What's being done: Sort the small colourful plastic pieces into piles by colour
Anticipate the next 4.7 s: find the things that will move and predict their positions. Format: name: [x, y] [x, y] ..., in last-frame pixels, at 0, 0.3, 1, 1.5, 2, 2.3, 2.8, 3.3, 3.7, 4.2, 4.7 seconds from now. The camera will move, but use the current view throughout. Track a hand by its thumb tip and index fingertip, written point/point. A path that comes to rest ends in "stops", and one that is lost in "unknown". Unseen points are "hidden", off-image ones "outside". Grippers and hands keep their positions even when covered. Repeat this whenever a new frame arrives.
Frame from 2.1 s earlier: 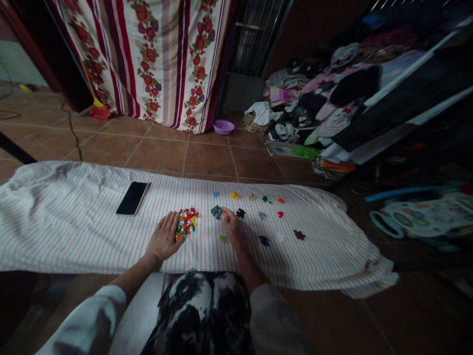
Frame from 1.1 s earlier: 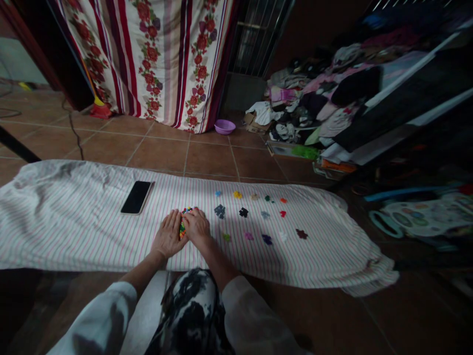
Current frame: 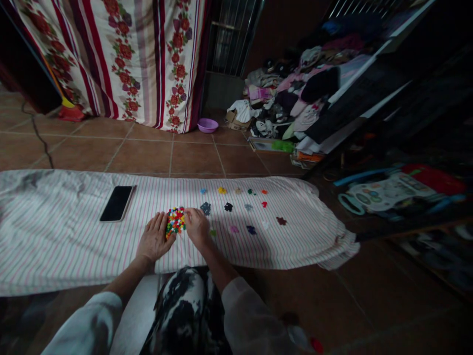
small grey plastic piece: [185, 212] [199, 209] [248, 207] [252, 207] [251, 208] hidden hidden hidden hidden hidden hidden
left hand: [173, 233]/[167, 215] [173, 234]/[167, 215] [172, 234]/[168, 215] [172, 234]/[168, 215] [173, 234]/[167, 215] [173, 234]/[167, 215] [174, 234]/[168, 215] [172, 231]/[166, 213] [169, 232]/[169, 214] [165, 242]/[158, 225] [161, 234]/[163, 219]
right hand: [187, 214]/[183, 212] [202, 211]/[197, 209] [249, 210]/[247, 206] [255, 211]/[251, 208] [255, 213]/[251, 207] [256, 211]/[252, 207] [184, 215]/[180, 211] [173, 215]/[167, 210] [188, 222]/[183, 214] [187, 235]/[186, 223] [185, 232]/[177, 226]

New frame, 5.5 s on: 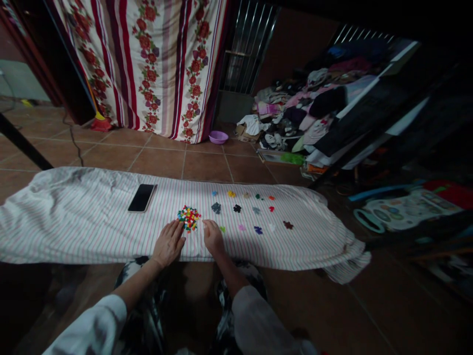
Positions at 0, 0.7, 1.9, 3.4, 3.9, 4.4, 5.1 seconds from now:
left hand: [183, 238]/[183, 223] [194, 226]/[189, 208] [194, 232]/[196, 217] [187, 230]/[192, 220] [188, 231]/[193, 218] [189, 222]/[194, 211] [194, 227]/[199, 215]

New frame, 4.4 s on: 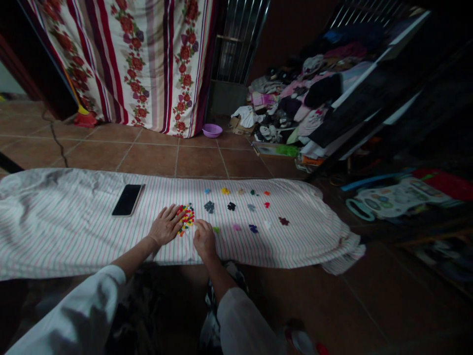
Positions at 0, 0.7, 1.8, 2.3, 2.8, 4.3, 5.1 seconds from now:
pile of mixed colourful plastic pieces: [186, 218] [188, 215] [179, 217] stops
left hand: [180, 224]/[185, 212] [185, 229]/[190, 216] [169, 245]/[164, 227] stops
right hand: [199, 231]/[192, 223] [197, 231]/[189, 221] [189, 223]/[188, 212] [173, 225]/[172, 213] [189, 223]/[185, 216] [190, 209]/[187, 208] [190, 208]/[188, 207]

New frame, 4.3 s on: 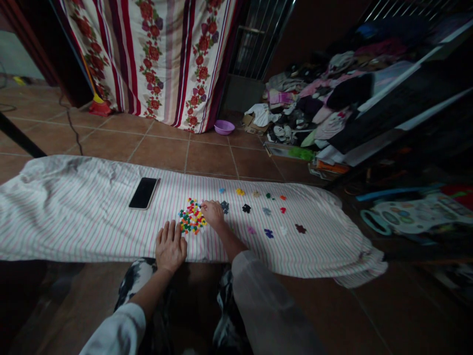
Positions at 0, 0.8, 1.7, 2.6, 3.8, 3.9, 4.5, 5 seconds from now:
small black plastic piece: hidden [203, 205] [251, 209] hidden hidden hidden hidden hidden
small brown plastic piece: hidden hidden hidden hidden hidden hidden [205, 214] [221, 215]
right hand: [205, 208]/[201, 207] [205, 207]/[202, 205] [254, 210]/[251, 206] [242, 210]/[237, 208] [202, 218]/[200, 218] [202, 217]/[200, 218] [209, 216]/[204, 214] [224, 221]/[219, 216]

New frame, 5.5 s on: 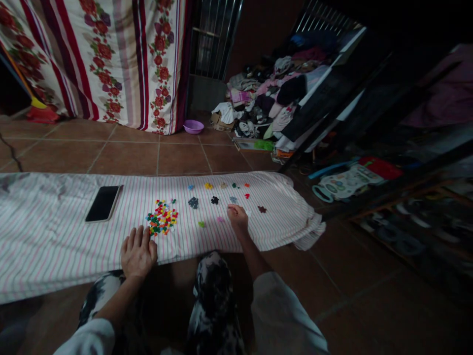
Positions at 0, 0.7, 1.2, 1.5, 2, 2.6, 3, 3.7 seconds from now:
small brown plastic piece: [228, 208] [265, 213] hidden hidden hidden hidden hidden hidden
right hand: [230, 211]/[226, 208] [269, 216]/[266, 214] [269, 214]/[266, 213] [268, 215]/[266, 214] [236, 212]/[232, 207] [175, 229]/[167, 227] [169, 216]/[164, 216] [167, 216]/[164, 219]

